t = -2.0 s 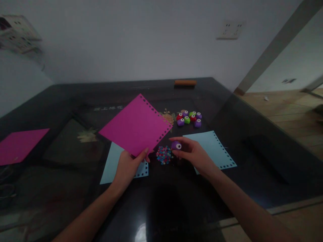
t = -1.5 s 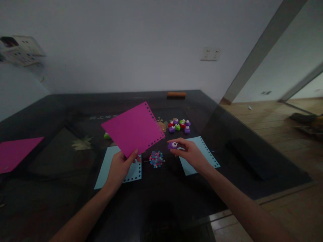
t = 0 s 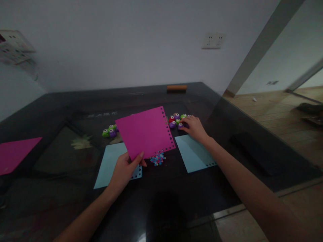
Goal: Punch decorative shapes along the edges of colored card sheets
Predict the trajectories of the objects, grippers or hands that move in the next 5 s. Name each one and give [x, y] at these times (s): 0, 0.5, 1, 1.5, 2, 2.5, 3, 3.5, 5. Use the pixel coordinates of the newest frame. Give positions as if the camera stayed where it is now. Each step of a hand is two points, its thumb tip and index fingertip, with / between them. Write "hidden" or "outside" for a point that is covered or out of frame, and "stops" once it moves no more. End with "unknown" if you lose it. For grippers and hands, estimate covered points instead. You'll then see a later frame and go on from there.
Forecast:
magenta card sheet with punched edges: [146, 132] [150, 135] [163, 145] [166, 146] [173, 142] [200, 139] [200, 147] [200, 148] [198, 150]
left hand: [144, 153]/[143, 163] [147, 155]/[145, 164] [154, 162]/[154, 171] [154, 159]/[156, 164] [150, 161]/[150, 173] [186, 175]/[183, 177] [182, 173]/[188, 162] stops
right hand: [180, 127]/[180, 124] [184, 128]/[183, 129] [177, 141]/[176, 139] [179, 137]/[180, 138] [186, 134]/[188, 134] [210, 131]/[211, 131] [208, 138]/[208, 138] stops

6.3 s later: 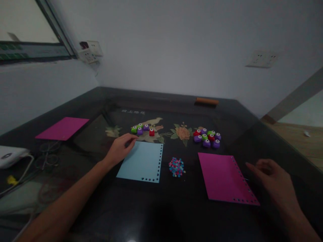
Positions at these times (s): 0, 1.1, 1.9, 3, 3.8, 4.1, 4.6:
pale blue card sheet with punched edges: [143, 161] [143, 161] [143, 161] [151, 145] [171, 141] [184, 142] [188, 147]
left hand: [135, 141]/[138, 140] [140, 156]/[142, 141] [140, 156]/[140, 143] [140, 145]/[140, 146] [158, 147]/[154, 153] [171, 148]/[167, 153] [174, 151]/[169, 157]
right hand: [247, 165]/[258, 168] [156, 154]/[159, 142] [160, 149]/[160, 148] [168, 136]/[171, 138] [186, 155]/[187, 157] [196, 158]/[196, 160] [194, 163]/[191, 161]

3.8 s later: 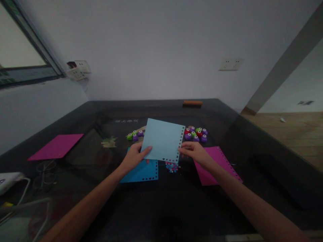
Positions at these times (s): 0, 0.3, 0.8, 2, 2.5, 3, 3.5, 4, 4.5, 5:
pale blue card sheet with punched edges: [163, 140] [174, 139] [179, 143] [183, 139] [183, 139] [184, 137] [188, 133] [189, 132] [189, 132] [188, 138]
purple one-eyed craft punch: [135, 138] [135, 138] [135, 138] [135, 138] [136, 137] [147, 133] [169, 152] [172, 155] stops
left hand: [153, 147]/[150, 153] [164, 146]/[161, 152] [167, 149]/[164, 155] [136, 136]/[132, 136] [139, 139]/[135, 136] [151, 137]/[148, 130] [172, 158]/[173, 152] [174, 158]/[174, 153] [174, 158]/[173, 153] [176, 157]/[175, 156]
right hand: [178, 150]/[179, 152] [187, 151]/[187, 153] [186, 156]/[183, 156] [186, 153]/[185, 153] [187, 152]/[185, 152] [187, 151]/[186, 153] [190, 148]/[188, 149] [189, 149]/[188, 150] [189, 149]/[189, 153] [188, 151]/[185, 151]

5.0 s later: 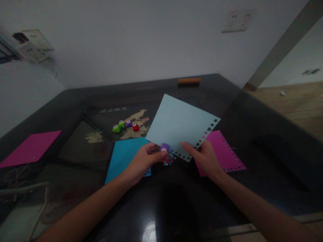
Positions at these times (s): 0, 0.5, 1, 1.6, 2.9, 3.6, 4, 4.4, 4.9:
left hand: [168, 151]/[168, 149] [169, 152]/[169, 151] [170, 153]/[170, 154] [170, 152]/[170, 152] [170, 153]/[169, 154] [170, 153]/[169, 156] [169, 152]/[168, 158] [169, 153]/[167, 159] [170, 155]/[169, 154]
right hand: [182, 143]/[180, 142] [177, 145]/[177, 136] [176, 147]/[177, 134] [175, 147]/[176, 134] [176, 147]/[177, 135] [176, 149]/[177, 135] [175, 148]/[177, 133] [175, 149]/[175, 136] [176, 147]/[176, 137]

